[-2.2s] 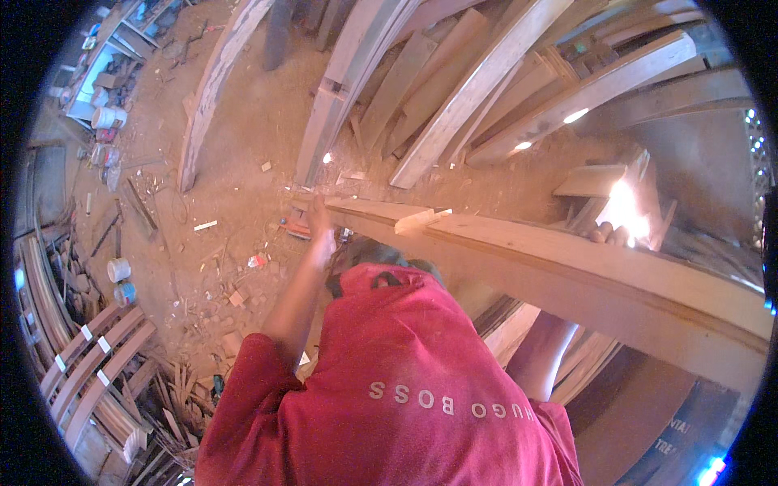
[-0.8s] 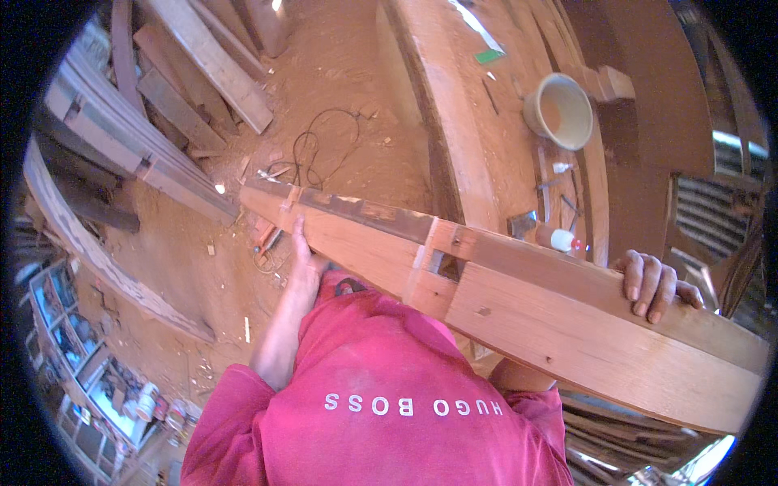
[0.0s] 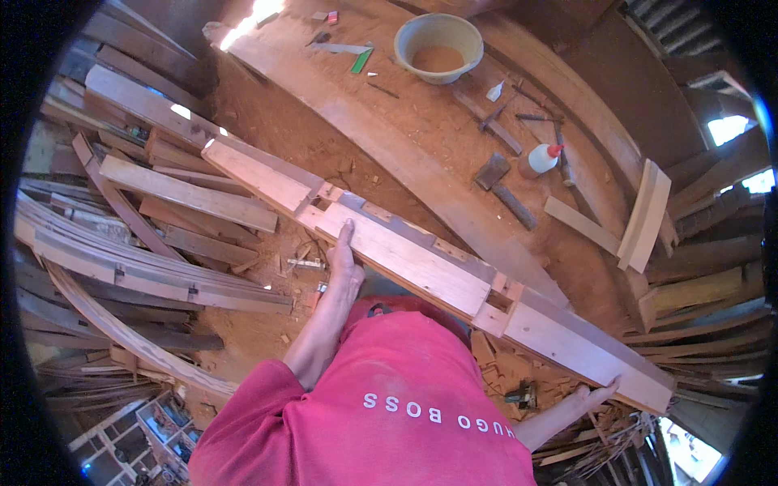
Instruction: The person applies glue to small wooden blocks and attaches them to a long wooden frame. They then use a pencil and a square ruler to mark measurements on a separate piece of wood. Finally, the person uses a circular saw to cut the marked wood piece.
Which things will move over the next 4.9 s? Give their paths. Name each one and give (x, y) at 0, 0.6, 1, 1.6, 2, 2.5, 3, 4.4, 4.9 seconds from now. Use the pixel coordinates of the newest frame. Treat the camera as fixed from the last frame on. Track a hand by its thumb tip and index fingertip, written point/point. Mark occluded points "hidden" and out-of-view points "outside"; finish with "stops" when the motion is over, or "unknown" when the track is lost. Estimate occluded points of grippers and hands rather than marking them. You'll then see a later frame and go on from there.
long notched wooden frame: (407, 253) (411, 223) (396, 223) (403, 224) (409, 206) (419, 184) (419, 187) (429, 175) (429, 175)
left hand: (349, 222)/(352, 221) (373, 186)/(370, 186) (365, 185)/(361, 185) (361, 171)/(372, 178) (364, 158)/(377, 164) (360, 131)/(367, 117) (357, 124)/(365, 118) (361, 180)/(356, 169) (335, 231)/(331, 224)
right hand: (622, 378)/(617, 367) (566, 357)/(559, 350) (549, 347)/(543, 343) (550, 340)/(538, 342) (555, 321)/(538, 328) (537, 330)/(541, 338) (504, 330)/(512, 332) (544, 233)/(540, 239) (546, 233)/(542, 238)

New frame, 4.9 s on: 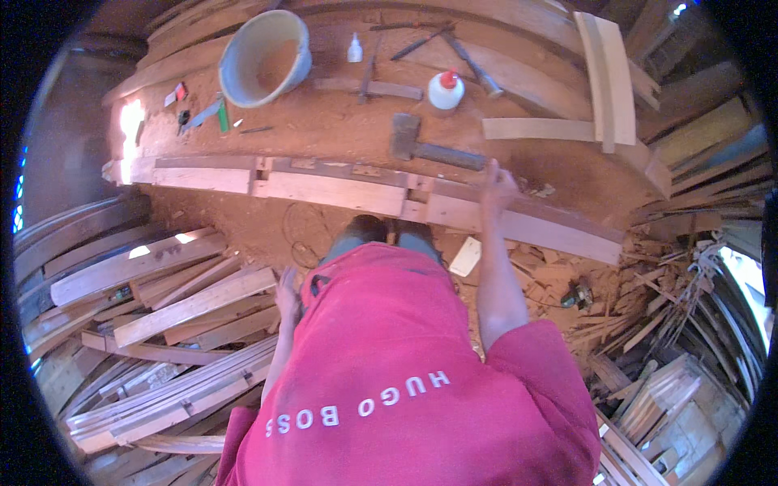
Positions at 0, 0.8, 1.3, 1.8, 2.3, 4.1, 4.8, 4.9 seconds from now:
short wooden board with one white face: (466, 256) (466, 256) (466, 256) (466, 256) (469, 252) (377, 221) (388, 219) (381, 212)
left hand: (302, 280)/(297, 273) (267, 237)/(258, 218) (322, 187)/(323, 162) (459, 228)/(479, 211) (419, 209)/(442, 179) (337, 243)/(360, 198) (356, 250)/(378, 204) (355, 250)/(378, 205)
right hand: (495, 164)/(496, 168) (497, 255)/(508, 258) (376, 350)/(381, 351) (444, 313)/(449, 310) (468, 254)/(483, 260) (378, 243)/(388, 239) (427, 252)/(438, 247) (401, 230)/(413, 223)

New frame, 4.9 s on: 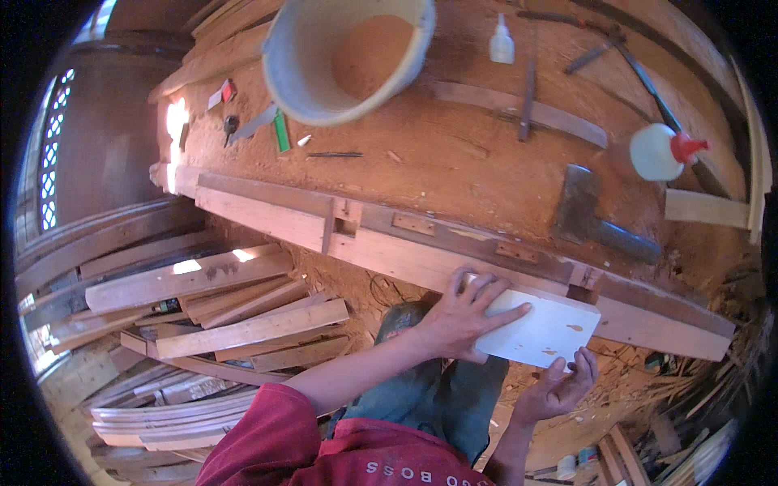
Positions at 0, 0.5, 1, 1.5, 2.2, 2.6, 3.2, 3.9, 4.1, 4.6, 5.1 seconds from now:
short wooden board with one white face: (535, 326) (542, 321) (539, 317) (508, 321) (523, 326) (531, 328) stops
black pencil: (336, 154) (353, 159) (385, 170) (660, 368) (654, 339) (610, 277) (609, 278) (608, 280) (608, 280) (609, 281) (646, 306)
left hand: (479, 358)/(529, 308) (503, 341)/(532, 307) (497, 342)/(512, 300) (456, 343)/(498, 300) (480, 356)/(506, 310) (485, 364)/(513, 318) stops
right hand: (560, 357)/(577, 348) (334, 165)/(341, 160) (401, 220)/(402, 206) (642, 365)/(644, 363) (638, 325)/(638, 323) (576, 294)/(579, 290) (572, 295)/(577, 295) (573, 298)/(578, 294) (573, 298)/(578, 294) (574, 298)/(579, 297) (631, 284)/(624, 276)

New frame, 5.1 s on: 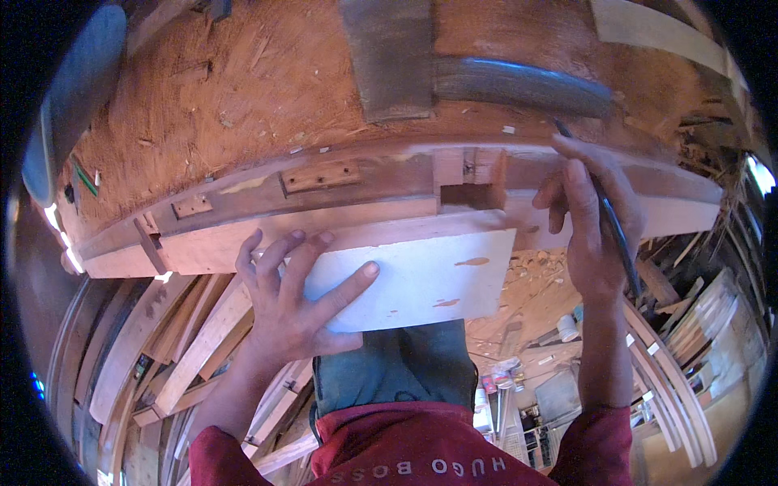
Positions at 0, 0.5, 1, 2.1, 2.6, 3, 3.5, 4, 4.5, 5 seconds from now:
short wooden board with one white face: (407, 277) (346, 185) (349, 135) (363, 88) (358, 111) (358, 114) (354, 114) stops
black pencil: (607, 211) (584, 304) (540, 346) (440, 307) (449, 299) stops
left hand: (361, 335)/(371, 272) (315, 281)/(294, 200) (316, 241)/(340, 175) (305, 223)/(361, 175) (314, 239)/(360, 177) stops
right hand: (566, 170)/(547, 153) (584, 276)/(591, 253) (552, 319)/(561, 301) (439, 286)/(442, 273) (446, 267)/(444, 260) stops

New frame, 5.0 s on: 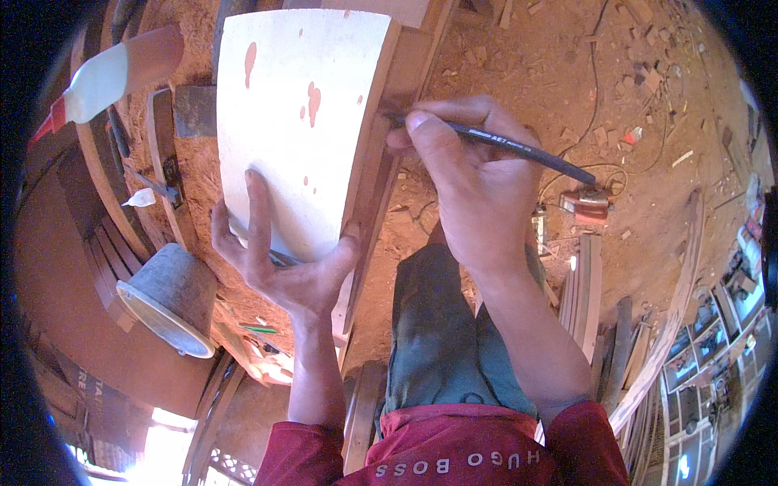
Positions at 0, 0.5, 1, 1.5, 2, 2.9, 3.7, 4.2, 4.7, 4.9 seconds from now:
short wooden board with one white face: (301, 134) (308, 150) (343, 224) (363, 216) (378, 198) (350, 225) (350, 225) (350, 225) (261, 259) (273, 253)
black pencil: (498, 141) (562, 147) (373, 177) (386, 135) (435, 147) (393, 264) (452, 372) (453, 313) (244, 250) (249, 237)
steel square ruler with green handle: (258, 330) (258, 330) (258, 330) (258, 330) (258, 330) (268, 368) (229, 349) (245, 249) (248, 241) (245, 240)
left hand: (338, 229)/(257, 172) (318, 302)/(254, 207) (263, 321)/(310, 271) (302, 291)/(295, 275) (243, 295)/(256, 277) (274, 361)/(276, 365) (277, 351)/(247, 321) (302, 237)/(245, 221) (310, 235)/(253, 214) (309, 234)/(252, 213)
right hand: (419, 115)/(419, 110) (481, 98)/(493, 31) (320, 239)/(290, 137) (337, 162)/(350, 107) (379, 105)/(371, 72) (340, 224)/(359, 188) (416, 364)/(415, 322) (436, 293)/(412, 283) (239, 312)/(229, 215) (236, 284)/(249, 208)

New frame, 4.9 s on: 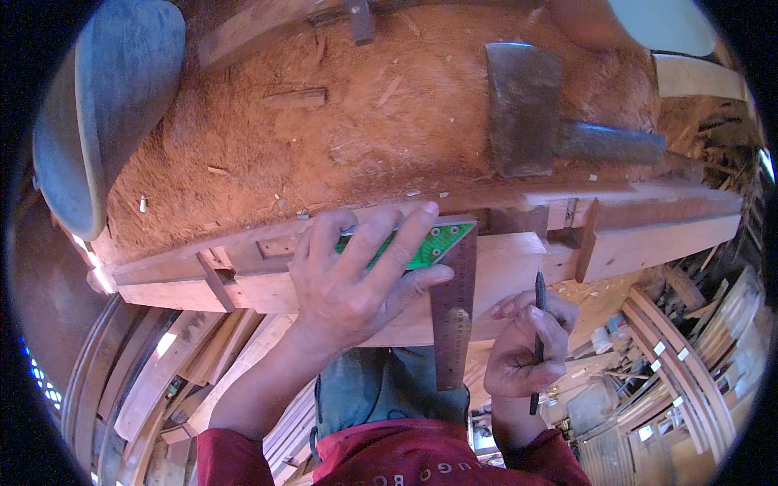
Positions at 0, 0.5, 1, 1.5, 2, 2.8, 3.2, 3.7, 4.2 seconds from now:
black pencil: (539, 343) (534, 337) (545, 337) (565, 402) (516, 428) (532, 406) (513, 357) (516, 335) (517, 333)
steel square ruler with green handle: (455, 276) (453, 277) (456, 284) (440, 277) (427, 254) (444, 272) (457, 288) (456, 275) (455, 273)
left hand: (431, 276)/(424, 210) (433, 274)/(428, 212) (428, 257)/(424, 205) (431, 236)/(416, 184) (441, 236)/(419, 170) (441, 238)/(425, 181) (434, 242)/(423, 197) (427, 265)/(420, 209) (432, 277)/(426, 212)
right hand: (557, 387)/(533, 307) (546, 369)/(530, 298) (560, 357)/(546, 289) (567, 402)/(585, 373) (522, 428)/(535, 409) (536, 395)/(550, 374) (499, 330)/(511, 325) (491, 314)/(511, 309) (497, 316)/(513, 308)

